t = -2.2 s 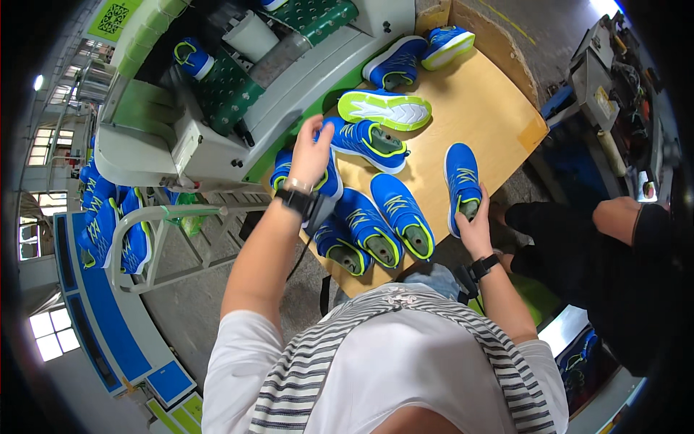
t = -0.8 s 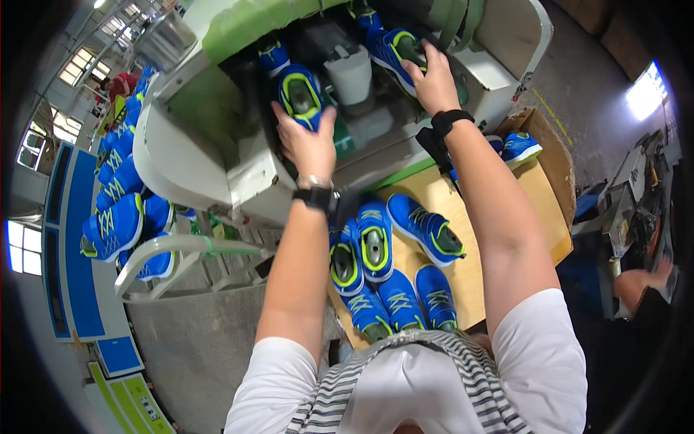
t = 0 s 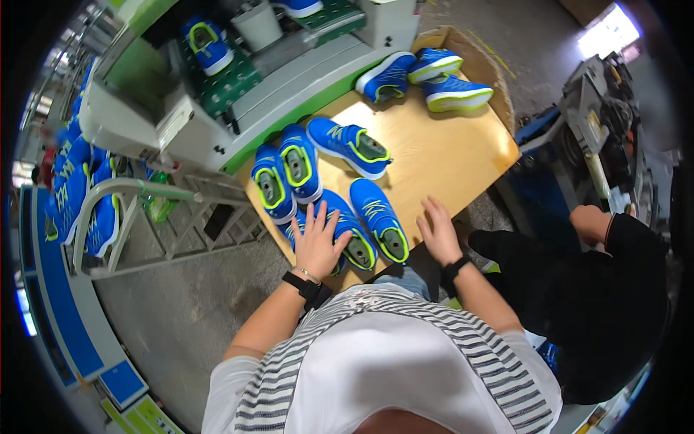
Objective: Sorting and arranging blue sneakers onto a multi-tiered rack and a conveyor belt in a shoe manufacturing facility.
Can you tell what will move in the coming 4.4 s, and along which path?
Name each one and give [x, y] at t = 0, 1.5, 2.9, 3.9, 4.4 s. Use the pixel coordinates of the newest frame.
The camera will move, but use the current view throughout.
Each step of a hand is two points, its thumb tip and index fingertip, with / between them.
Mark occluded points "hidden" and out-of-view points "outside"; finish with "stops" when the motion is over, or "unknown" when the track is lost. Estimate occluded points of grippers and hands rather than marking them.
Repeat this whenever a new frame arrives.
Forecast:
blue sneaker: [457, 94] [413, 169] [300, 2] hidden hidden
left hand: [348, 236]/[336, 212] [416, 170]/[392, 136] [342, 244]/[330, 219] [322, 235]/[322, 218] [334, 225]/[335, 198]
right hand: [420, 221]/[425, 202] [429, 191]/[433, 180] [375, 242]/[374, 217] [432, 183]/[412, 166] [422, 201]/[439, 174]

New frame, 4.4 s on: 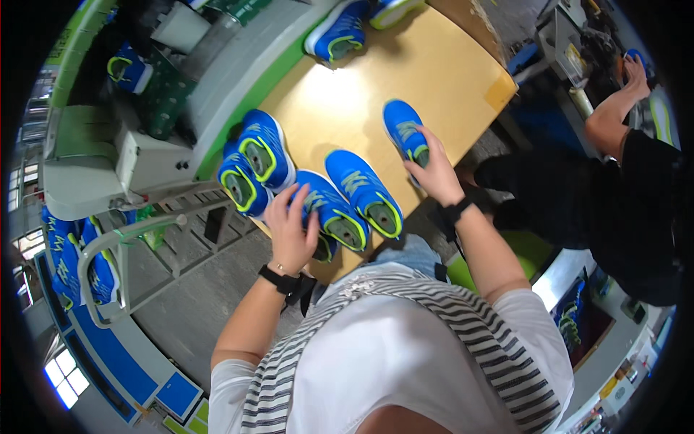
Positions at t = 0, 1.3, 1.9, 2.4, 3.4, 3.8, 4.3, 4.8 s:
blue sneaker: [407, 132] [421, 158] [426, 151] [255, 274] [141, 314] [135, 271] [79, 231] [32, 195]
blue sneaker: [338, 33] [338, 33] [279, 128] [225, 330] [149, 334] [137, 288] [79, 236] [31, 185]
left hand: [313, 214]/[305, 187] [321, 190]/[297, 162] [294, 156]/[256, 129] [243, 344]/[215, 322] [156, 335]/[152, 330] [137, 289]/[136, 276] [79, 244]/[76, 227] [32, 189]/[24, 178]
right hand: [408, 163]/[420, 129] [421, 192]/[444, 157] [429, 169]/[444, 145] [281, 291]/[274, 240] [148, 317]/[138, 294] [142, 277]/[135, 251] [82, 238]/[82, 215] [35, 201]/[30, 184]

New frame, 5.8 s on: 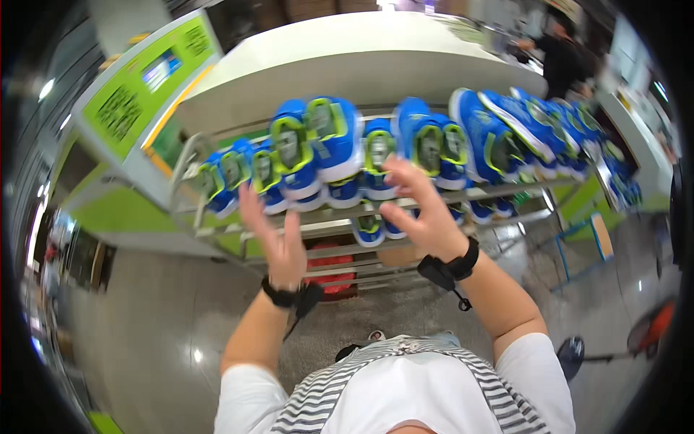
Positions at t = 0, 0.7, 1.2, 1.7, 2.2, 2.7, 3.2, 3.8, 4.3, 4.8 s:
blue sneaker: hidden hidden hidden [500, 110] [500, 110] [500, 110] [500, 110] [495, 109] [499, 117] [528, 102]
blue sneaker: hidden hidden hidden [507, 91] [507, 91] [507, 91] [489, 95] [514, 106] [511, 112] [512, 98]
left hand: [291, 212]/[254, 185] [367, 303]/[363, 295] [536, 287]/[534, 282] [549, 239]/[543, 237] [529, 213]/[523, 212] [539, 172]/[535, 170] [495, 122]/[492, 138] [489, 110]/[486, 133] [494, 119]/[484, 129] [525, 113]/[521, 113]
right hand: [385, 212]/[387, 168] [499, 415]/[500, 415] [540, 349]/[539, 349] [575, 316]/[575, 316] [584, 207]/[582, 207] [536, 118]/[531, 116] [489, 97]/[491, 101] [524, 121]/[518, 109] [523, 122]/[518, 113] [516, 105]/[510, 91]

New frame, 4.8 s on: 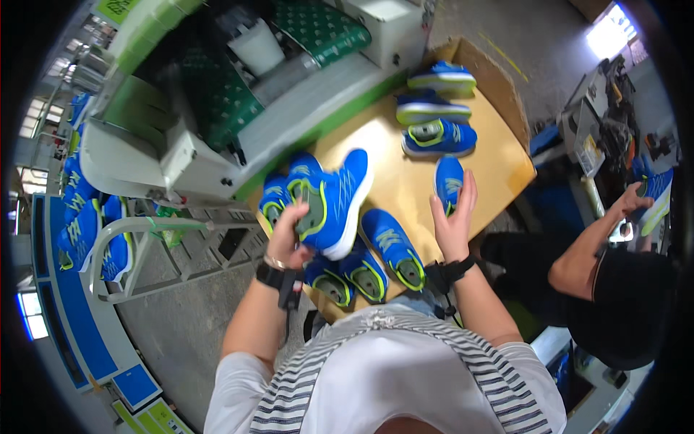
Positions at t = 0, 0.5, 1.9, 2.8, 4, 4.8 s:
blue sneaker: [331, 206] [269, 239] hidden outside stops
blue sneaker: [449, 184] [464, 189] [457, 202] [451, 202] [292, 5] [291, 2]
blue sneaker: [439, 138] [445, 146] hidden outside stops
blue sneaker: hidden hidden [478, 127] [478, 127] [212, 78] [207, 55]
blue sneaker: [432, 109] [432, 109] [432, 109] [432, 109] [432, 109] [450, 129]
left hand: [305, 207]/[321, 202] [256, 276]/[258, 221] [295, 269]/[296, 258] [440, 186]/[434, 172] [209, 66]/[186, 68] [289, 234]/[279, 207]
right hand: [433, 200]/[467, 172] [434, 138]/[467, 150] [456, 235]/[479, 214] [445, 231]/[472, 214] [298, 15]/outside [429, 130]/[463, 132]

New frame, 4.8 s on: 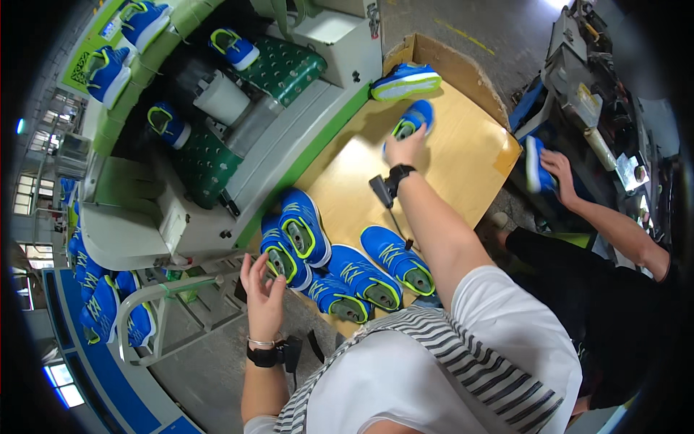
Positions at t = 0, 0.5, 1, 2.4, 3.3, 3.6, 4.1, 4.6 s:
blue sneaker: [410, 125] [215, 51] hidden [166, 4] stops
blue sneaker: hidden [341, 138] [341, 138] [218, 165] [78, 127] stops
blue sneaker: hidden hidden hidden hidden [390, 124] [391, 126] [216, 180] [163, 146]
blue sneaker: [398, 260] [398, 260] [398, 260] [398, 260] [398, 260] [384, 262] [343, 138] [219, 49]
left hand: [281, 278]/[265, 255] [292, 314]/[277, 297] [285, 321]/[275, 307] [202, 204]/[205, 183] [225, 75]/[191, 48] [383, 148]/[367, 116] [214, 194]/[209, 177] [178, 150]/[155, 148]
right hand: [391, 132]/[425, 122] [240, 45]/outside outside [407, 282]/[406, 248] [406, 282]/[406, 249] [404, 291]/[403, 257] [373, 147]/[380, 118] [265, 74]/[253, 62]

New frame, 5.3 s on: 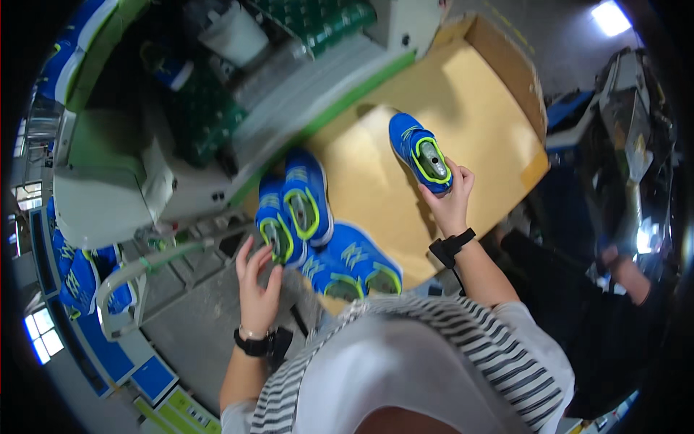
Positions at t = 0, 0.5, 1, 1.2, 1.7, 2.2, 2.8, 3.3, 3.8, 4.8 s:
blue sneaker: [421, 154] [402, 229] [419, 228] [418, 158] hidden hidden hidden hidden hidden hidden
blue sneaker: hidden hidden [409, 160] [409, 160] [409, 160] [409, 160] [434, 183] [419, 214] [390, 236] hidden
blue sneaker: hidden hidden hidden hidden hidden hidden hidden [423, 115] [423, 115] [347, 250]
blue sneaker: [329, 278] [329, 278] [329, 278] [329, 278] [329, 278] [329, 278] [329, 278] [332, 274] [327, 285] [362, 337]
left hand: [277, 271]/[270, 250] [305, 288]/[299, 268] [287, 280]/[271, 263] [292, 281]/[277, 265] [285, 292]/[270, 281] [278, 292]/[264, 278] [295, 292]/[282, 278] [342, 275]/[301, 260] [337, 295]/[300, 263] [344, 330]/[356, 268]
right hand: [423, 188]/[452, 160] [410, 262]/[427, 230] [437, 245]/[441, 223] [455, 205]/[468, 155] unknown

